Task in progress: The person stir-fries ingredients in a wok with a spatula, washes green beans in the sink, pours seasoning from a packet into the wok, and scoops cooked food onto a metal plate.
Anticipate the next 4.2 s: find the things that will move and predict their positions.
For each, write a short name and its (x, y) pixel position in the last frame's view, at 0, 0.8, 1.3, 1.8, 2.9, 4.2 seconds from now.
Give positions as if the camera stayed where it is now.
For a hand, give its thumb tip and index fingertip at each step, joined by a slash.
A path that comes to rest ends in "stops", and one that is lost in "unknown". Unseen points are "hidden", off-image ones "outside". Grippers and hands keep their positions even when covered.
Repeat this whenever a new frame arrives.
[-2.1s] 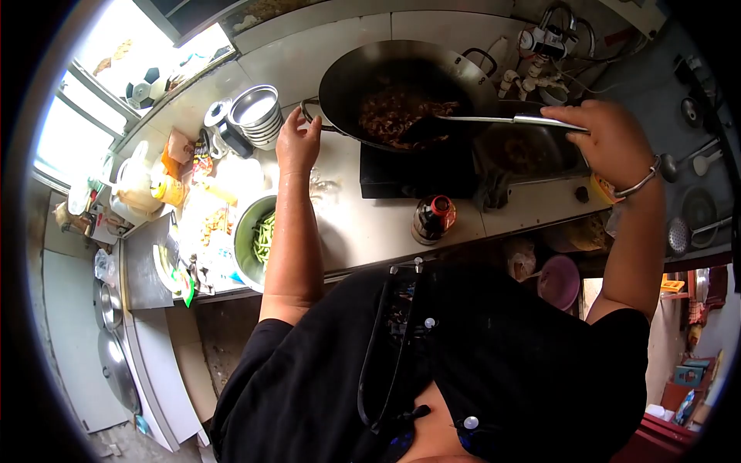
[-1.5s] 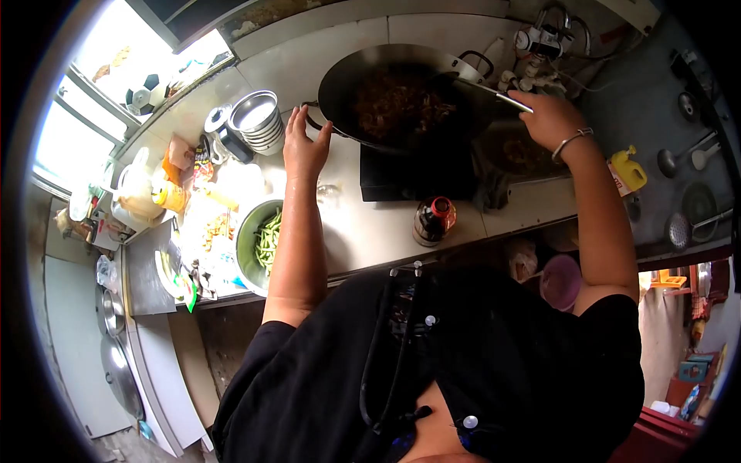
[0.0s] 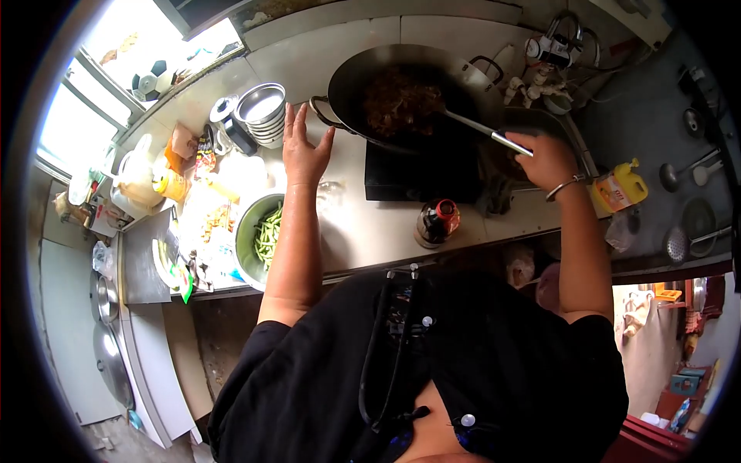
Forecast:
long metal spatula: (475, 125) (480, 128) (482, 139) stops
sauce bottle with red cap: (438, 223) (438, 223) (438, 223) (438, 223) (436, 226) (239, 333)
left hand: (331, 130)/(306, 104) (330, 160)/(311, 134) (349, 198)/(343, 182) (377, 280)/(373, 272) (346, 385)/(337, 378) (266, 422)/(261, 417)
right hand: (522, 158)/(511, 137) (517, 167)/(509, 147) (520, 186)/(529, 160) (500, 304)/(501, 299) (426, 238)/(443, 204) (247, 340)/(245, 313)

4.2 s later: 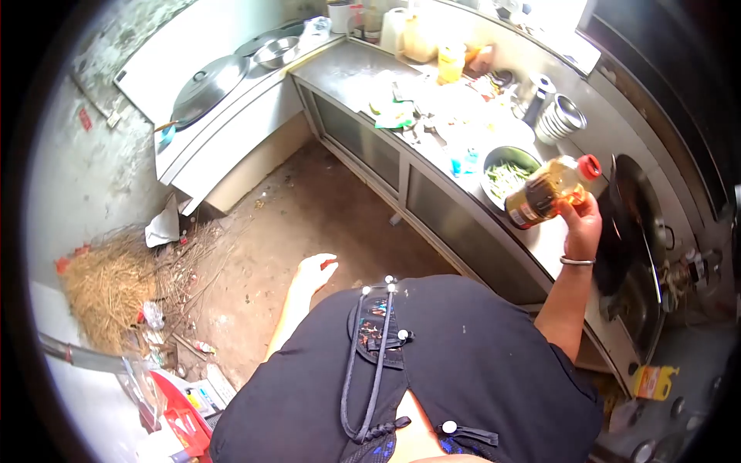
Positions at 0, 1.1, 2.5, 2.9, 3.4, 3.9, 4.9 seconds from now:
sauce bottle with red cap: (550, 192) (359, 81) (359, 28) (372, 23) (380, 28) stops
left hand: (335, 266)/(333, 257) (281, 214)/(278, 214) (255, 117)/(255, 119) (267, 102)/(267, 105) (269, 100)/(268, 103) (271, 98)/(271, 100) unknown
right hand: (562, 201)/(569, 191) (361, 86)/(369, 82) (362, 26)/(366, 28) (371, 21)/(377, 24) (379, 28)/(383, 29) (374, 31)/(383, 28) unknown

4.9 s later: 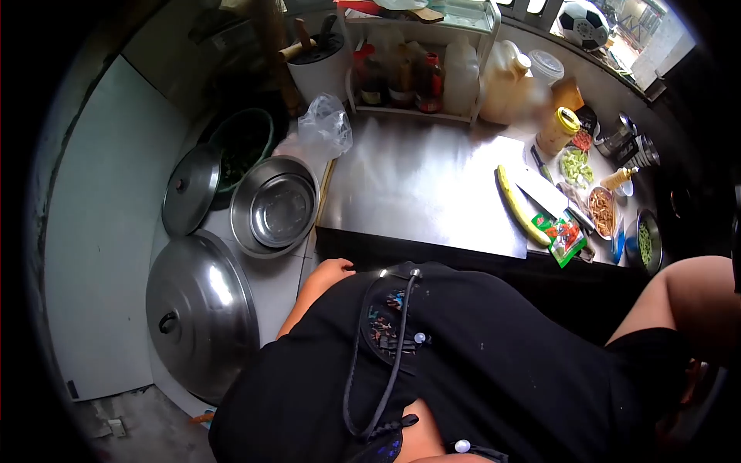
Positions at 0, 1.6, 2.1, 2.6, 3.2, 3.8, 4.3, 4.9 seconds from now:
steel bowl of green beans: (648, 242) (648, 242) (648, 242) (648, 242) (648, 242) (648, 242) (649, 245) (661, 265)

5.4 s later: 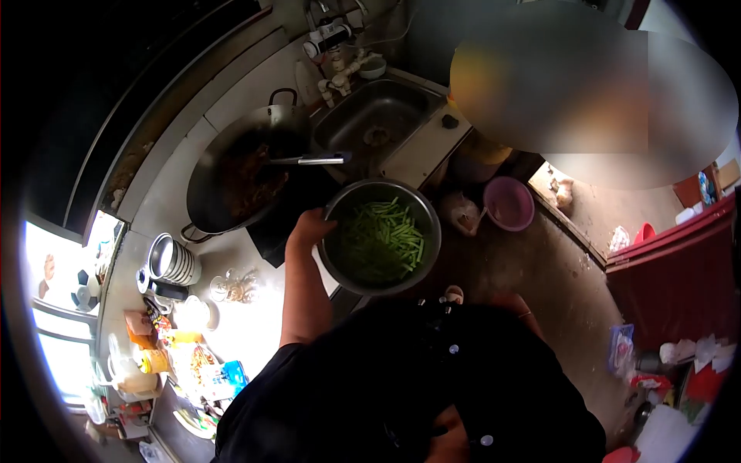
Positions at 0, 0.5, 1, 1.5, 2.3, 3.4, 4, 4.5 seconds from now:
steel bowl of green beans: (379, 237) (422, 170) (393, 134) (368, 122) (359, 103) (358, 105) (364, 119) (362, 120)
left hand: (335, 223)/(329, 218) (375, 175)/(363, 174) (357, 158)/(346, 158) (345, 141)/(331, 143) (342, 130)/(326, 133) (342, 120)/(324, 126) (362, 141)/(351, 144) (374, 146)/(370, 146)
right hand: (491, 296)/(489, 296) (472, 172)/(463, 173) (427, 116)/(427, 122) (390, 106)/(391, 108) (338, 86)/(338, 85) (384, 113)/(385, 119) (389, 124)/(390, 128) (386, 128)/(387, 133)

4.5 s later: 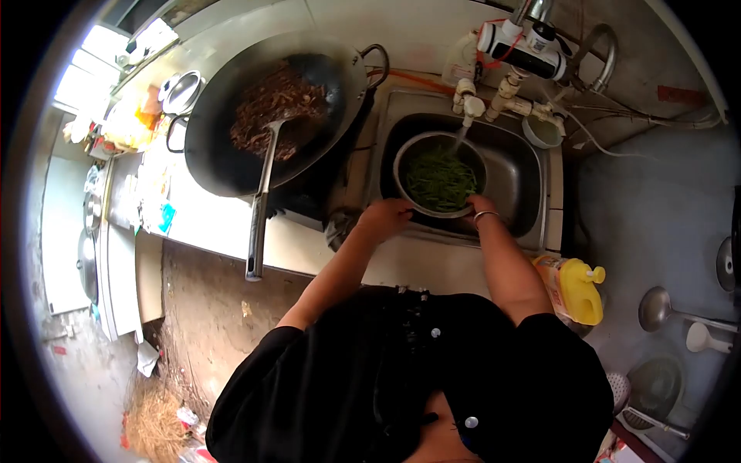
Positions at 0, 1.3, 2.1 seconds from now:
long metal spatula: (263, 191) (283, 124) (277, 154)
steel bowl of green beans: (440, 175) (312, 247) (312, 247)
left hand: (408, 216)/(410, 207) (223, 299)/(223, 295) (231, 306)/(233, 301)
right hand: (468, 196)/(466, 197) (303, 159)/(293, 132) (288, 172)/(270, 142)

